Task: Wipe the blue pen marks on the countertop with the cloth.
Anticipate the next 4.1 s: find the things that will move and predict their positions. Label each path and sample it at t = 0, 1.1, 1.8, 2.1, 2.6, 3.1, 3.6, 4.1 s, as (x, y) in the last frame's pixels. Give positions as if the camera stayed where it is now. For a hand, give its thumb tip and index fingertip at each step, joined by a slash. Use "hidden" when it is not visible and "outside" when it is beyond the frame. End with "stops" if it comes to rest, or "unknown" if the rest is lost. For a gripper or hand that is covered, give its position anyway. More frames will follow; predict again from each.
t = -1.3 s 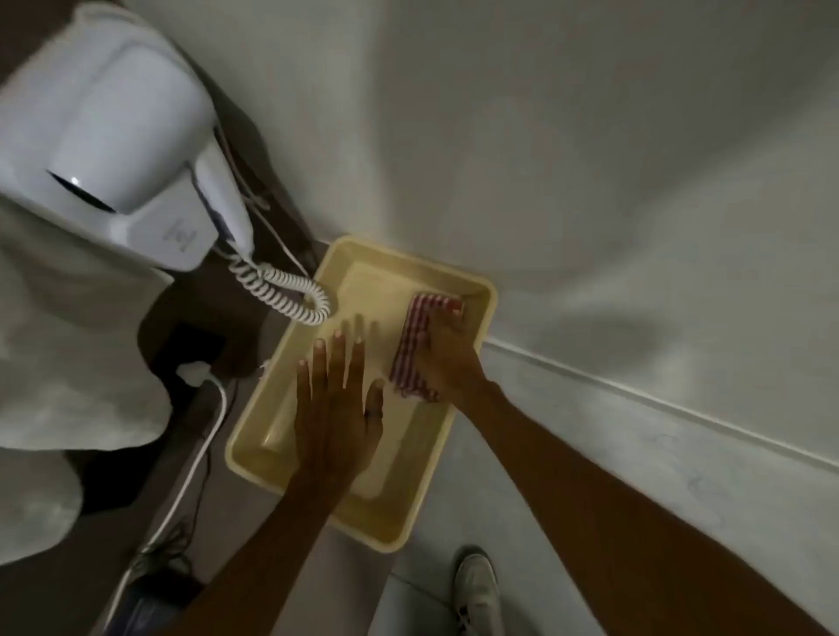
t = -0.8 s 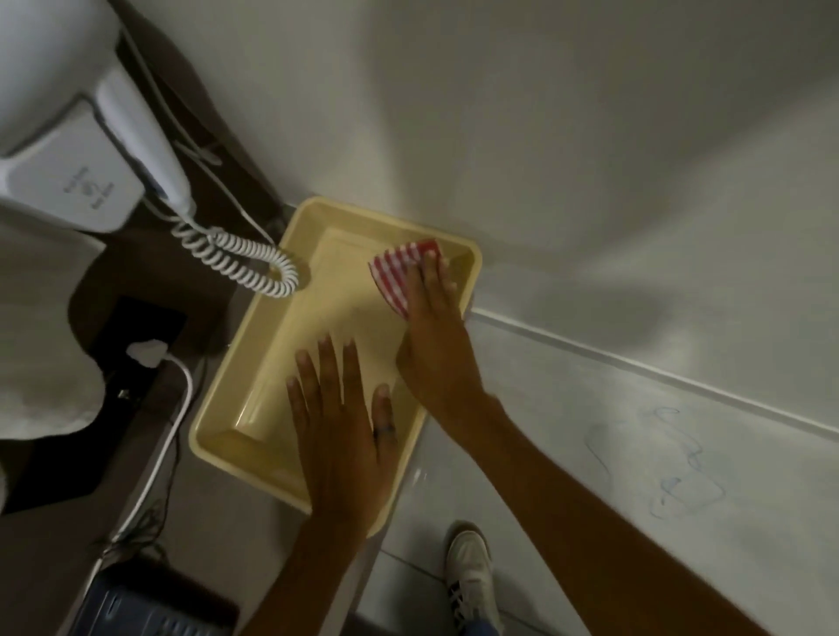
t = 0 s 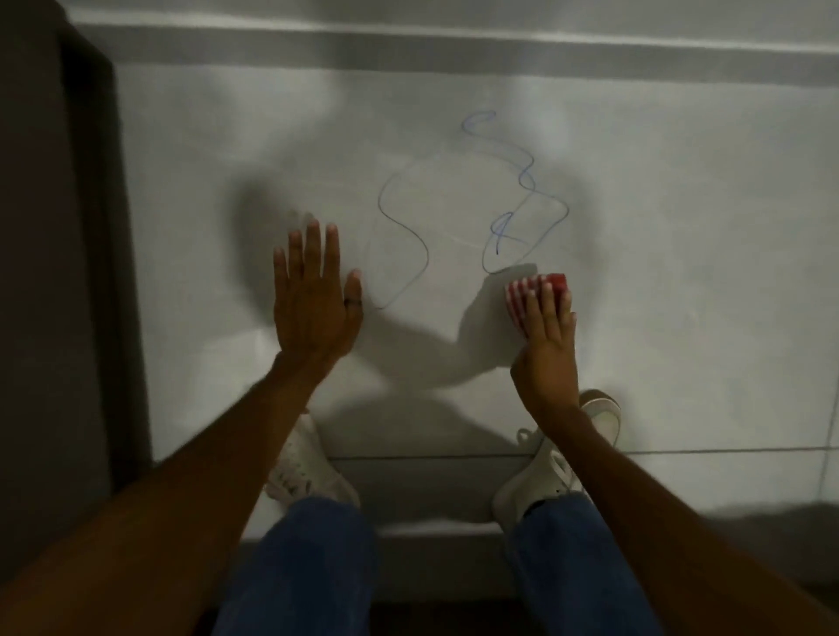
red and white checkered cloth: (536, 304) (531, 186) (489, 159) (421, 170) (385, 205) (388, 218) (518, 264) (521, 143)
left hand: (352, 270)/(325, 224) (331, 222)/(308, 185) stops
right hand: (532, 349)/(536, 290) (512, 207)/(525, 164) (478, 187)/(482, 140) (417, 206)/(412, 161) (378, 238)/(374, 195) (397, 244)/(373, 215) (492, 286)/(509, 247) (508, 183)/(516, 124)

